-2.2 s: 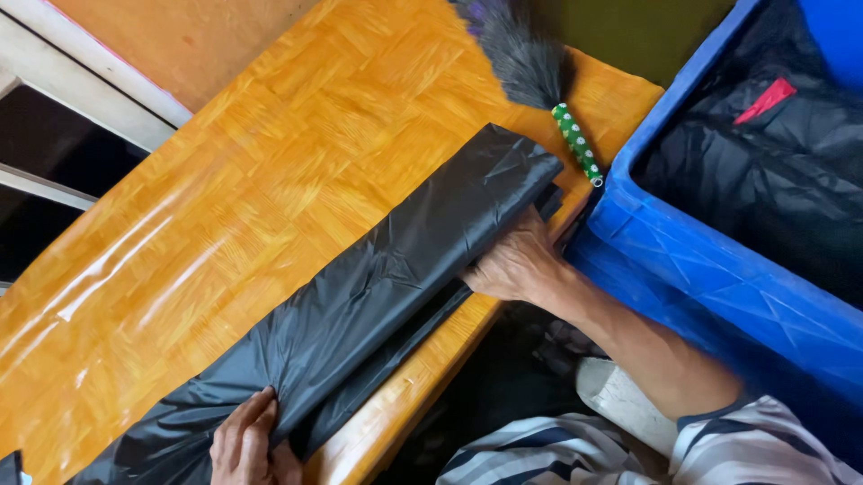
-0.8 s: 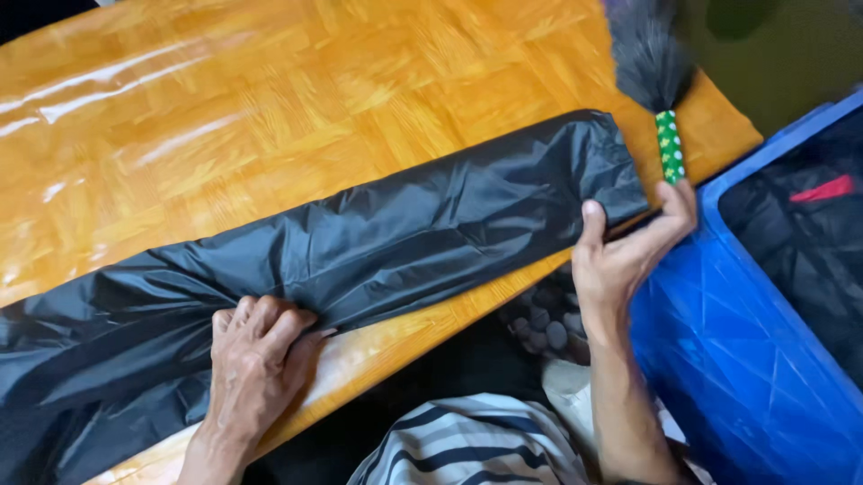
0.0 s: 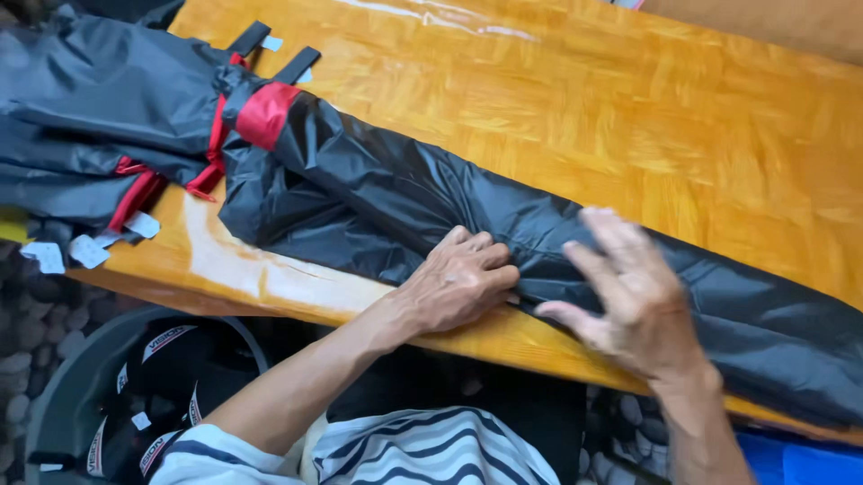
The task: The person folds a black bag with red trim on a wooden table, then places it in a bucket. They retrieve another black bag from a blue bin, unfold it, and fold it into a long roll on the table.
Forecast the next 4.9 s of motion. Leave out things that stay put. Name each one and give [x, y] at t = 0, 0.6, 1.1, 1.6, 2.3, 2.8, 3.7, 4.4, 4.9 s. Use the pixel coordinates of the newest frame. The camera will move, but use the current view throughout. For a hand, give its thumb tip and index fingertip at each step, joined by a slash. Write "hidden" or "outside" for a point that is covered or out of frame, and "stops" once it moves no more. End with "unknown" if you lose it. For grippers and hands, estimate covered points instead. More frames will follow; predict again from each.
long black bag with red trim: [506, 236] [508, 239] [498, 229] [499, 226] [504, 227] [505, 224] [507, 224] [505, 219] [508, 217]
left hand: [512, 283]/[495, 283] [482, 303]/[459, 289] [464, 287]/[458, 266] [466, 281]/[459, 220] [420, 193]/[404, 136] [208, 70]/[319, 90] [286, 92]/[265, 20] [426, 188]/[393, 87] [411, 169]/[380, 84]
right hand: [549, 300]/[581, 240] [500, 281]/[504, 261] [493, 268]/[499, 253] [499, 240]/[498, 239] [484, 254]/[485, 255] [471, 274]/[469, 264] [452, 284]/[469, 272] [454, 286]/[474, 272] [458, 278]/[478, 272]

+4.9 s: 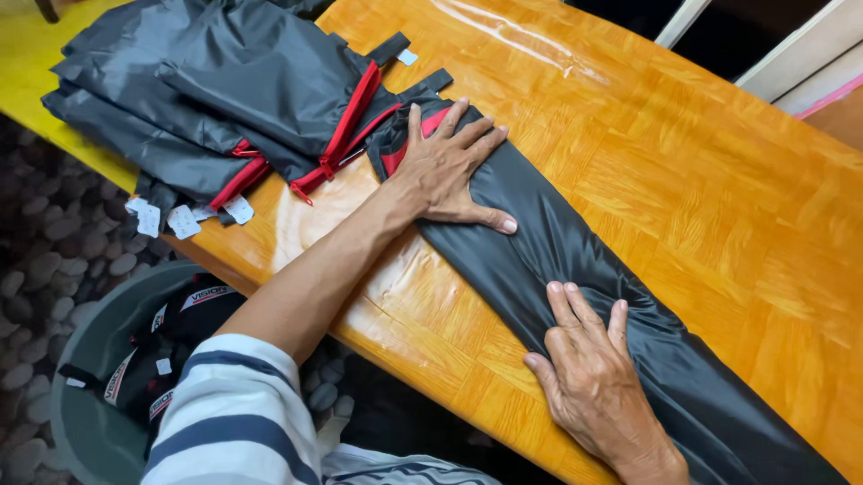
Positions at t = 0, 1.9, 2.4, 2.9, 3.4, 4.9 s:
long black bag with red trim: [607, 317] [576, 317] [620, 348] [710, 426] [713, 412] [653, 367]
left hand: [515, 232]/[505, 132] [507, 295]/[541, 253] [585, 440]/[684, 351] [602, 461]/[699, 404] [616, 434]/[694, 406] [619, 402]/[640, 402]
right hand: [529, 360]/[553, 361] [746, 438]/[860, 433] outside outside outside outside

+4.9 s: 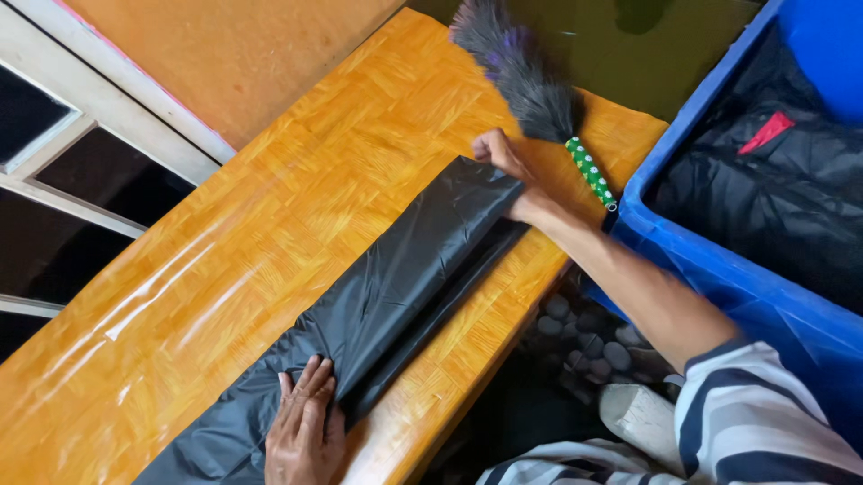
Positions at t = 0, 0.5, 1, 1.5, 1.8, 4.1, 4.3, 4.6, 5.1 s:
long black bag with red trim: [303, 370] [293, 378] [281, 396] [289, 384] [281, 392] [375, 334] [377, 333] [338, 369] [353, 349]
left hand: [331, 400]/[336, 381] [329, 409]/[336, 400] [347, 417]/[352, 413] [351, 419]/[353, 411] [351, 418]/[353, 403] outside outside [202, 420]/[160, 397] [302, 444]/[276, 382]
right hand: [462, 179]/[474, 149] [443, 191]/[430, 193] [469, 142]/[444, 142] [384, 312]/[373, 245] [398, 290]/[394, 220] [441, 265]/[440, 260] [454, 256]/[447, 252] unknown

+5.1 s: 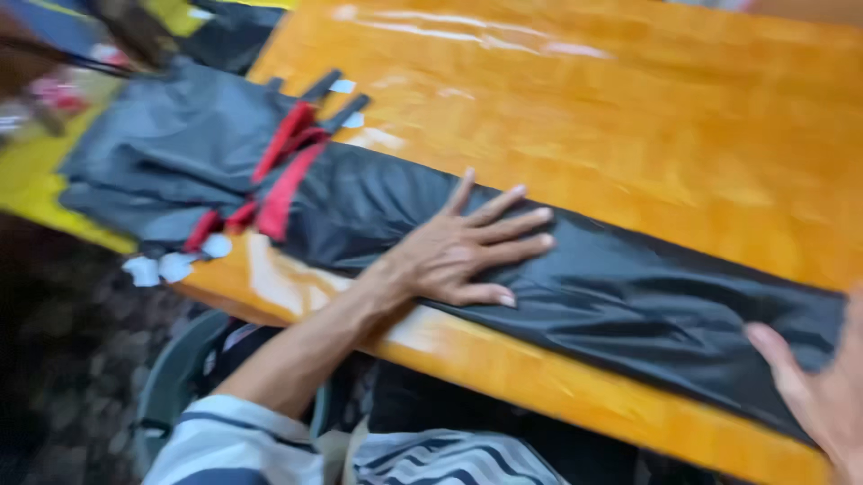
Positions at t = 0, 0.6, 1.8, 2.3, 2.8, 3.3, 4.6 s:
long black bag with red trim: [614, 296] [480, 248] [574, 275] [513, 264] [467, 249] [433, 239] [478, 249]
left hand: [511, 299]/[550, 242] [505, 305]/[548, 246] [744, 402]/[798, 326] [740, 401]/[794, 324] [718, 385]/[769, 303] [742, 273]/[727, 217] [687, 261]/[706, 221]
right hand: [759, 328]/[850, 278] [575, 288]/[625, 228] outside outside [781, 379]/[802, 365] [732, 394]/[702, 309] [742, 222]/[722, 230]

